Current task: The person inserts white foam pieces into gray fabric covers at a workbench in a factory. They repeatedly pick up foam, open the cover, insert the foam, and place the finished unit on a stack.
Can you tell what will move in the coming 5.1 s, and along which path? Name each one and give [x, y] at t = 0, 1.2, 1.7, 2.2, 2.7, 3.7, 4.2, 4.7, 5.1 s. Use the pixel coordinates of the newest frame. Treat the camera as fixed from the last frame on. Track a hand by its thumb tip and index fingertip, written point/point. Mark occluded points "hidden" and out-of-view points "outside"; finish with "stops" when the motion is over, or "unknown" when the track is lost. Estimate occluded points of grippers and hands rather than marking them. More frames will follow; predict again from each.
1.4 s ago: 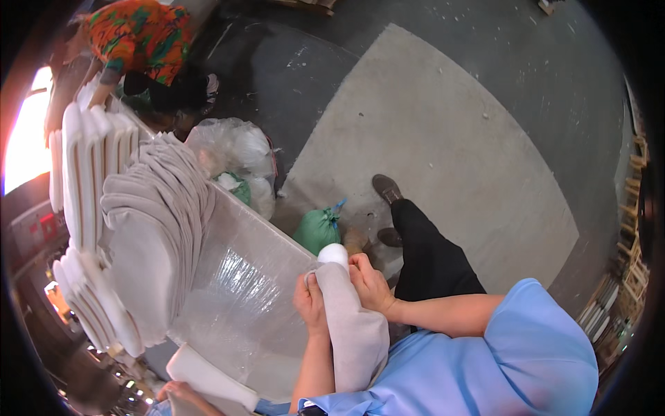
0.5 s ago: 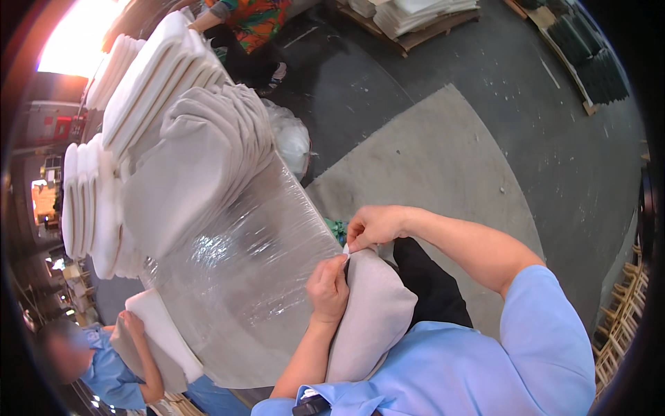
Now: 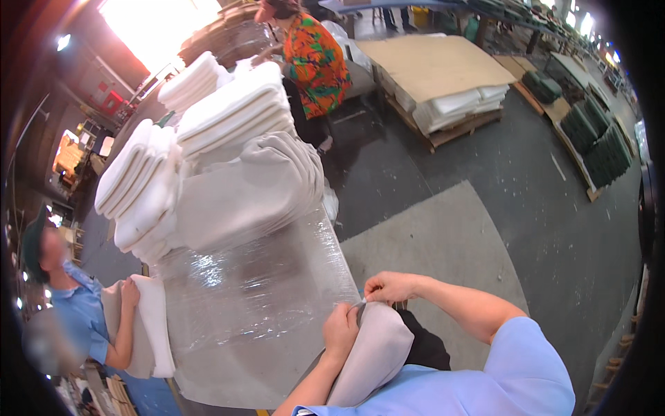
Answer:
foam-padded panel in gray fabric cover: [374, 352] [381, 346] [390, 346] [383, 359] [382, 363] [357, 357] [358, 352] [359, 349] [355, 356]
left hand: [356, 308]/[352, 311] [373, 302]/[369, 309] [373, 303]/[366, 311] [376, 304]/[368, 311] [372, 307]/[366, 312] [353, 324]/[356, 325] [344, 330]/[347, 333] [342, 326]/[346, 331] [329, 330]/[333, 329]
right hand: [366, 301]/[369, 302] [373, 296]/[376, 295] [379, 297]/[385, 299] [380, 297]/[383, 299] [371, 317]/[371, 319] [360, 315]/[359, 324] [381, 289]/[368, 307] [384, 283]/[370, 304] [380, 293]/[377, 303]

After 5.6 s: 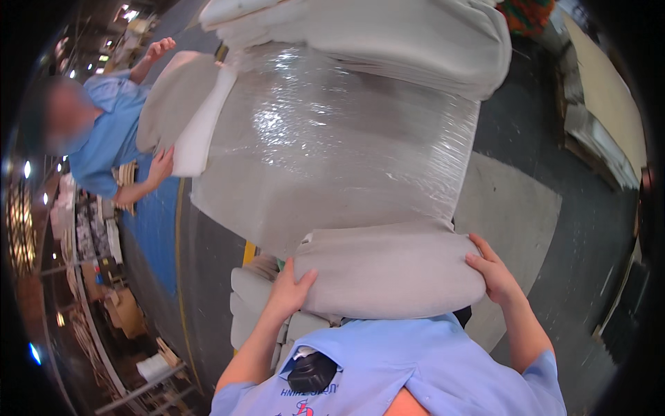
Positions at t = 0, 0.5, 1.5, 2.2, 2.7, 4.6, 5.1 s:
foam-padded panel in gray fabric cover: [387, 272] [383, 270] [376, 216] [386, 260] [409, 257] [417, 265] [412, 266]
left hand: [312, 271]/[289, 259] [315, 245]/[309, 252] [326, 215]/[309, 197] [377, 265]/[389, 213] [485, 212]/[473, 214] [467, 253]/[459, 242] [463, 250]/[454, 241]
right hand: [467, 256]/[468, 237] [464, 250]/[465, 233] [450, 266]/[465, 240] [429, 248]/[429, 249] [443, 240]/[433, 240] [455, 246]/[446, 250] [457, 243]/[448, 246]

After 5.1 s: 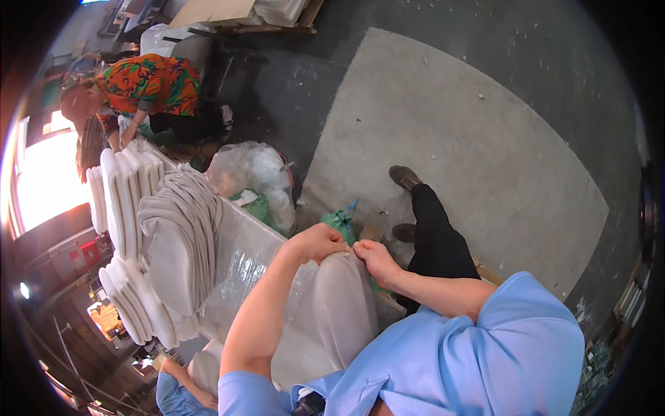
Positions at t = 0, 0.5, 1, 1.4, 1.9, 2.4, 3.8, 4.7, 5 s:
foam-padded panel in gray fabric cover: [345, 310] [360, 298] [369, 299] [396, 280] [383, 277] [370, 288] [348, 283] [386, 286] [379, 292]
left hand: [350, 249]/[340, 256] [357, 230]/[355, 239] [354, 237]/[354, 244] [375, 211]/[375, 221] [350, 222]/[352, 231] [348, 231]/[348, 243] [308, 227]/[328, 214] [341, 221]/[357, 229] [346, 228]/[359, 230]
right hand: [353, 242]/[351, 255] [360, 229]/[354, 242] [353, 244]/[352, 250] [377, 221]/[375, 227] [352, 226]/[357, 233] [348, 222]/[355, 233] [349, 225]/[344, 233] [368, 225]/[364, 228] [339, 213]/[331, 215]

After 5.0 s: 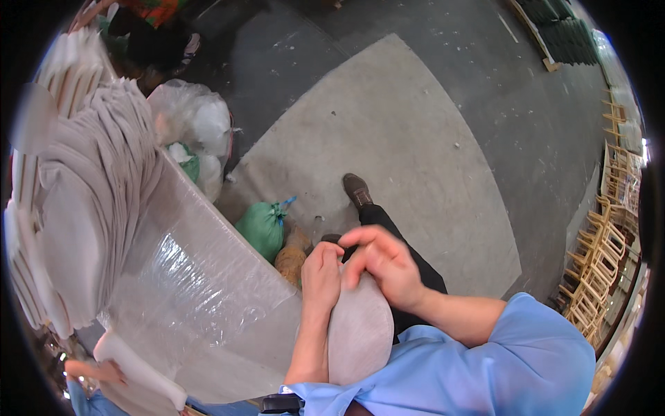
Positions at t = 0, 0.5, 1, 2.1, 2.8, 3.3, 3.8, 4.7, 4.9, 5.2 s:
foam-padded panel in gray fabric cover: [359, 331] [371, 319] [339, 342] [313, 341] [307, 340] [303, 329] [310, 331] [296, 357] outside outside
left hand: [329, 248]/[340, 252] [305, 231]/[302, 213] [302, 345]/[308, 334] [308, 369]/[311, 364] [293, 360]/[309, 352] [288, 362]/[301, 354] [300, 361]/[314, 356] [327, 388]/[318, 374] outside outside/[297, 413]
right hand: [369, 247]/[345, 241] [355, 226]/[339, 244] [273, 265]/[270, 286] [236, 323]/[240, 307] [225, 323]/[237, 316] [230, 316]/[239, 316] [227, 321]/[239, 313] [207, 315]/[216, 297] outside/[122, 401] outside

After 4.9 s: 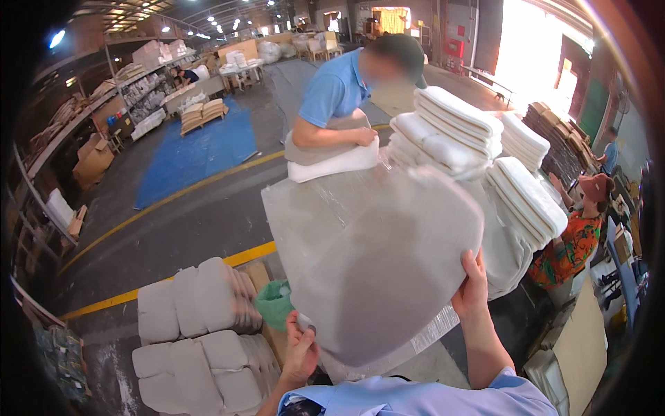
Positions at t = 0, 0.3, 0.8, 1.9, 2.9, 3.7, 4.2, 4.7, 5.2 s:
foam-padded panel in gray fabric cover: [387, 265] [365, 286] [366, 338] [361, 356] [362, 347] [365, 356] [372, 362] [366, 346] [355, 335]
left hand: [308, 329]/[302, 310] [289, 316]/[322, 322] [344, 334]/[340, 341] [338, 325]/[331, 328] [308, 371]/[285, 356] [296, 360]/[286, 368] [296, 354]/[295, 363] [294, 352]/[295, 354] [288, 336]/[300, 343]
right hand: [459, 260]/[460, 240] [415, 327]/[422, 286] [381, 355]/[354, 346] [363, 312]/[367, 313] [414, 316]/[428, 305] [408, 320]/[419, 330] [404, 309]/[411, 319] [423, 304]/[424, 308] [405, 278]/[407, 287]

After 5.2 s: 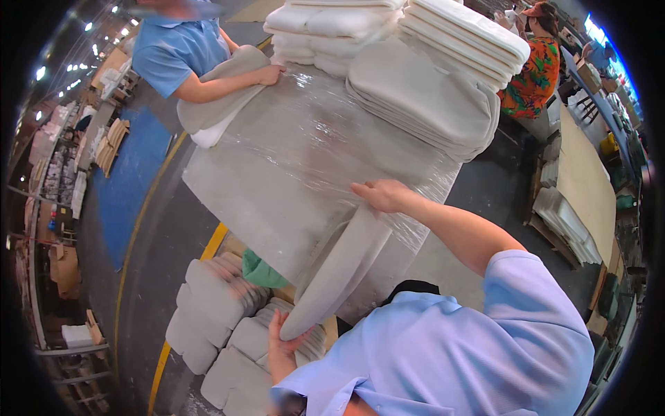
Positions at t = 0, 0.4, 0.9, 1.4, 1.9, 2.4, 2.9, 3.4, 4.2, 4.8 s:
foam-padded panel in gray fabric cover: [338, 270] [345, 279] [307, 253] [329, 243] [325, 240] [317, 225] [330, 232] [318, 242] [333, 241] [311, 236]
left hand: [281, 306]/[296, 304] [296, 312]/[308, 310] [312, 332]/[269, 316] [328, 319]/[287, 303] [301, 305]/[267, 285] [207, 217]/[204, 199] [250, 180]/[255, 171] [244, 188]/[249, 177] [304, 215]/[327, 209] [289, 201]/[298, 197]
right hand: [352, 186]/[363, 190] [377, 209]/[381, 196] [347, 146]/[329, 162] [366, 145]/[350, 158] [389, 162]/[375, 168] [405, 240]/[390, 239] [389, 269]/[386, 270] [256, 201]/[238, 197] [268, 187]/[270, 193] [257, 197]/[262, 198]

